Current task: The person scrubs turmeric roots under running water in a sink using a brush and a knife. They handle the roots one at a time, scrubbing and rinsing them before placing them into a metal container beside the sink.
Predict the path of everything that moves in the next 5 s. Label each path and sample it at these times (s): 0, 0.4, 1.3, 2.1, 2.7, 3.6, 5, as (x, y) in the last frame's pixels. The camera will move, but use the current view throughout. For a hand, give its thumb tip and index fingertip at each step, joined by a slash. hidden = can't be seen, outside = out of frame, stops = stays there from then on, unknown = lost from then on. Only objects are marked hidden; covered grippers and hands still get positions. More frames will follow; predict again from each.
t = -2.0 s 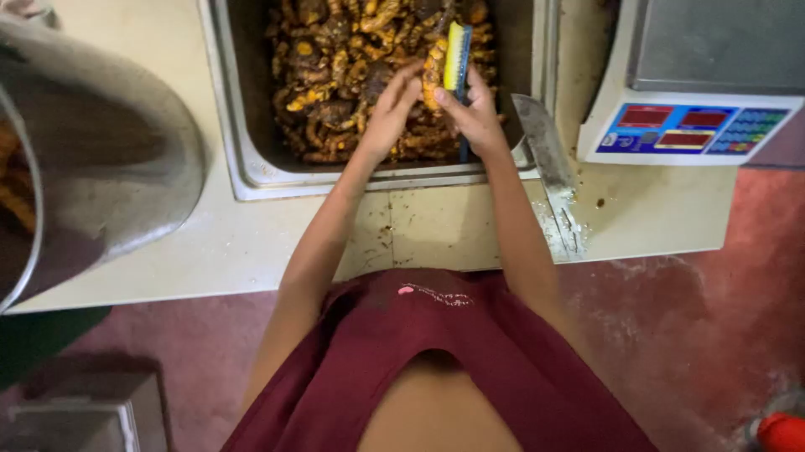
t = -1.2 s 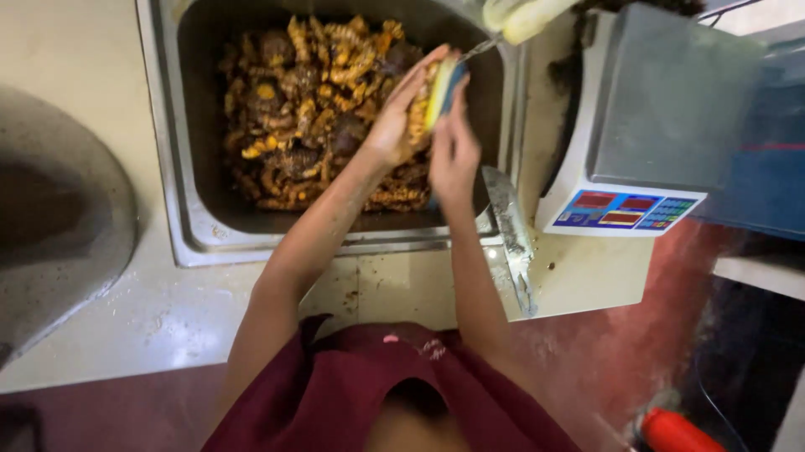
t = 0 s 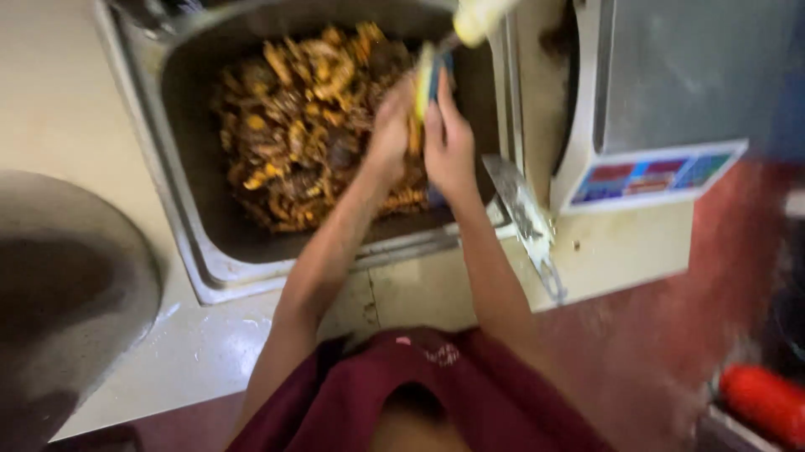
orange turmeric root: (414, 126) (396, 126) (406, 107) (400, 102) (390, 104) (399, 97) (384, 89)
blue scrub brush with yellow bristles: (430, 90) (420, 95) (452, 153) (432, 149) (441, 145) (451, 138) (389, 145)
left hand: (411, 85)/(426, 76) (393, 82)/(411, 64) (401, 83)/(408, 54) (401, 86)/(405, 42) (391, 85)/(422, 59) (408, 107)/(412, 64) (372, 73)/(390, 57)
right hand: (432, 112)/(444, 73) (420, 115)/(437, 76) (433, 174)/(468, 137) (426, 177)/(448, 134) (430, 174)/(456, 132) (440, 160)/(467, 130) (384, 172)/(399, 134)

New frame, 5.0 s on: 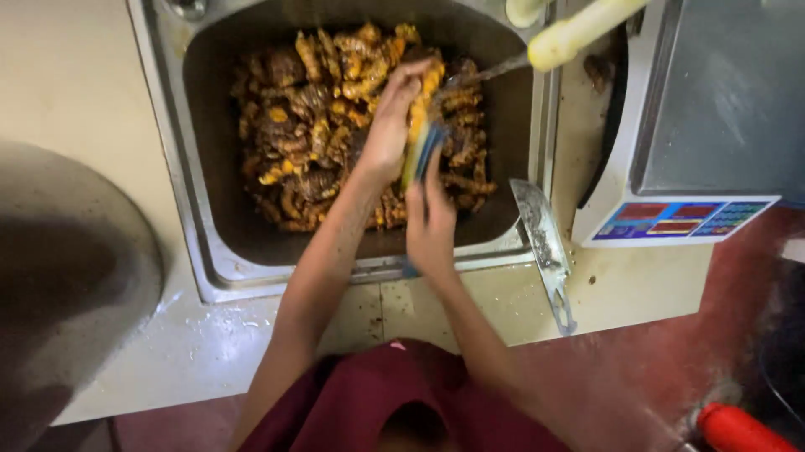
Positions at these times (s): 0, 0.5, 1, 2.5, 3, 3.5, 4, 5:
orange turmeric root: (424, 100) (435, 127) (432, 122) (438, 108) (453, 88) (457, 62) (475, 84) (403, 92)
blue scrub brush with yellow bristles: (424, 161) (464, 85) (465, 84) (525, 94) (528, 82) (448, 123) (504, 66) (415, 155)
left hand: (414, 82)/(435, 68) (437, 96)/(458, 92) (425, 105)/(444, 83) (431, 82)/(456, 83) (444, 107)/(461, 93) (428, 97)/(445, 90) (456, 103)/(474, 78) (377, 56)/(441, 66)
right hand: (415, 189)/(435, 149) (454, 116)/(479, 80) (457, 118)/(483, 79) (480, 88)/(524, 65) (505, 89)/(563, 61) (477, 106)/(497, 66) (469, 117)/(483, 92) (408, 188)/(428, 140)

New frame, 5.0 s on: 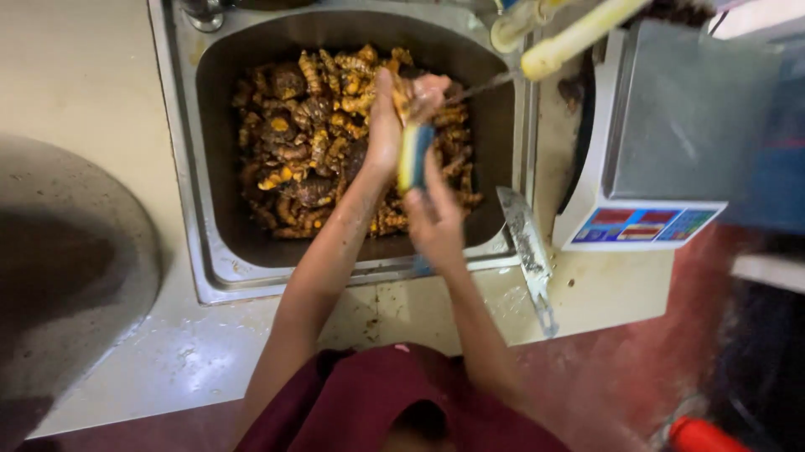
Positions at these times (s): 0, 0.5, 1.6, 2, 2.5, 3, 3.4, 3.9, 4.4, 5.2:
orange turmeric root: (404, 105) (420, 126) (406, 108) (414, 88) (404, 100) (428, 126) (428, 146) (417, 106) (434, 137) (416, 115)
blue scrub brush with yellow bristles: (416, 161) (435, 139) (421, 116) (436, 102) (412, 141) (471, 68) (444, 94) (429, 128) (463, 82) (424, 159)
left hand: (381, 72)/(437, 83) (409, 89)/(446, 96) (397, 69)/(415, 44) (418, 84)/(430, 58) (394, 75)/(419, 59) (428, 90)/(468, 85) (424, 90)/(438, 82) (410, 76)/(437, 67) (437, 95)/(456, 77) (406, 82)/(430, 65)
right hand: (410, 190)/(427, 148) (432, 171)/(442, 136) (416, 147)/(419, 121) (436, 131)/(438, 102) (414, 178)/(424, 139) (472, 90)/(485, 60) (443, 129)/(456, 91) (430, 158)/(439, 125) (463, 103)/(471, 73) (421, 186)/(432, 151)

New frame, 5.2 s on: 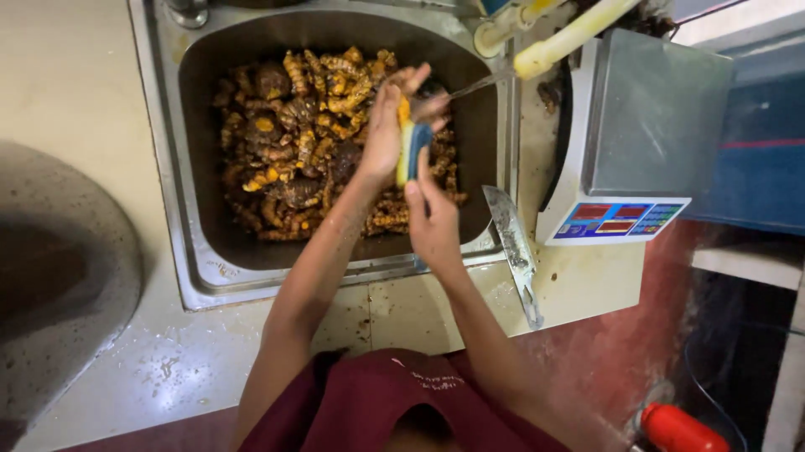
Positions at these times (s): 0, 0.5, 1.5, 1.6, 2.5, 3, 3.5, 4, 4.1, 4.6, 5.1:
orange turmeric root: (404, 116) (416, 135) (404, 107) (410, 156) (421, 102) (439, 112) (434, 118) (427, 124) (427, 120) (438, 140) (438, 131)
blue scrub brush with yellow bristles: (414, 158) (446, 53) (406, 157) (420, 107) (451, 82) (465, 107) (432, 133) (477, 110) (464, 134) (415, 204) (409, 211)
left hand: (394, 83)/(416, 67) (416, 97)/(445, 87) (392, 85)/(425, 87) (402, 103)/(431, 96) (434, 102)/(431, 67) (434, 117)/(442, 99) (435, 144)/(429, 115) (439, 132)/(423, 116) (436, 126)/(426, 113) (442, 117)/(460, 111) (439, 109)/(461, 93)
right hand: (412, 185)/(421, 150) (450, 75)/(461, 37) (406, 190)/(415, 149) (419, 144)/(432, 102) (446, 118)/(466, 82) (464, 139)/(483, 100) (425, 170)/(446, 130) (475, 133)/(491, 103) (467, 159)/(480, 130) (425, 233)/(429, 206) (508, 304)/(535, 269)

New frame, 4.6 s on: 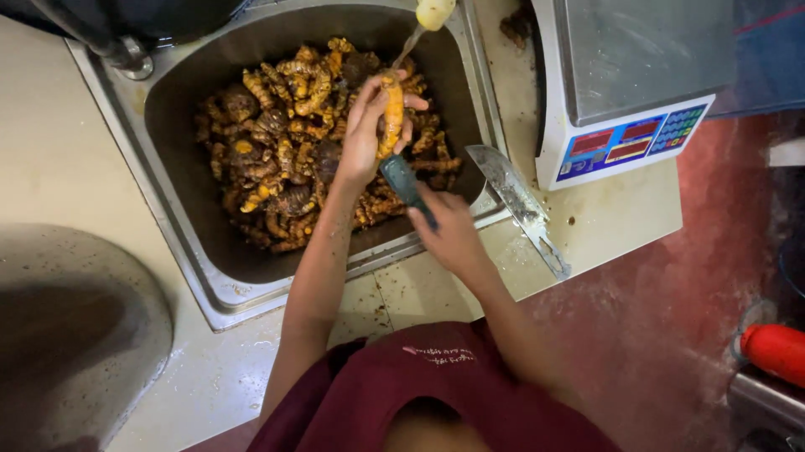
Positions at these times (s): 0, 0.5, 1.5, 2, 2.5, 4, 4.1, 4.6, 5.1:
orange turmeric root: (392, 116) (392, 106) (391, 85) (381, 86) (385, 75) (392, 104) (392, 103) (392, 110) (387, 106)
large steel knife: (516, 201) (505, 188) (349, 97) (333, 100) (337, 92) (393, 56) (396, 58) (384, 63) (432, 54)
left hand: (387, 91)/(406, 79) (384, 84)/(405, 60) (392, 98)/(390, 77) (376, 103)/(381, 87) (387, 104)/(389, 106) (388, 88)/(402, 68) (387, 88)/(402, 67) (391, 95)/(408, 84) (384, 97)/(398, 72)
right hand: (411, 210)/(411, 182) (523, 260)/(546, 217) (404, 132)/(421, 56) (396, 132)/(395, 62) (398, 124)/(395, 74) (423, 86)/(417, 49) (422, 82)/(417, 44) (425, 86)/(403, 54) (444, 76)/(456, 32)

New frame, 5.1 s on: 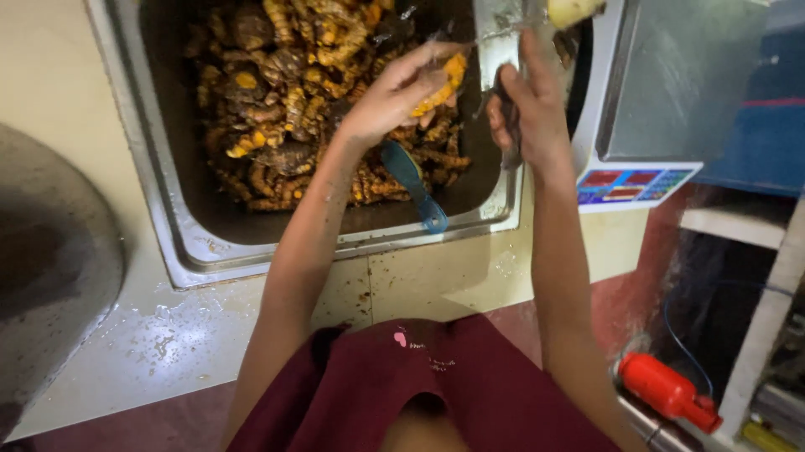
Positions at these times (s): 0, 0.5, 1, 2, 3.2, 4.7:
orange turmeric root: (443, 85) (449, 60) (447, 61) (443, 63) (425, 87) hidden
blue scrub brush with yellow bristles: (409, 177) (409, 177) (409, 177) (409, 177) (409, 177) (423, 55)
large steel knife: (499, 44) (395, 68) (405, 42) (375, 57) (526, 187) (524, 205)
left hand: (446, 75)/(465, 53) (448, 83)/(459, 59) (448, 72)/(463, 60) (418, 81)/(431, 52) (429, 67)/(425, 70) (411, 90)/(425, 80)
right hand: (505, 71)/(525, 28) (474, 100)/(462, 67) (472, 110)/(471, 80) (445, 89)/(438, 79) (539, 233)/(552, 229) (417, 105)/(436, 65)

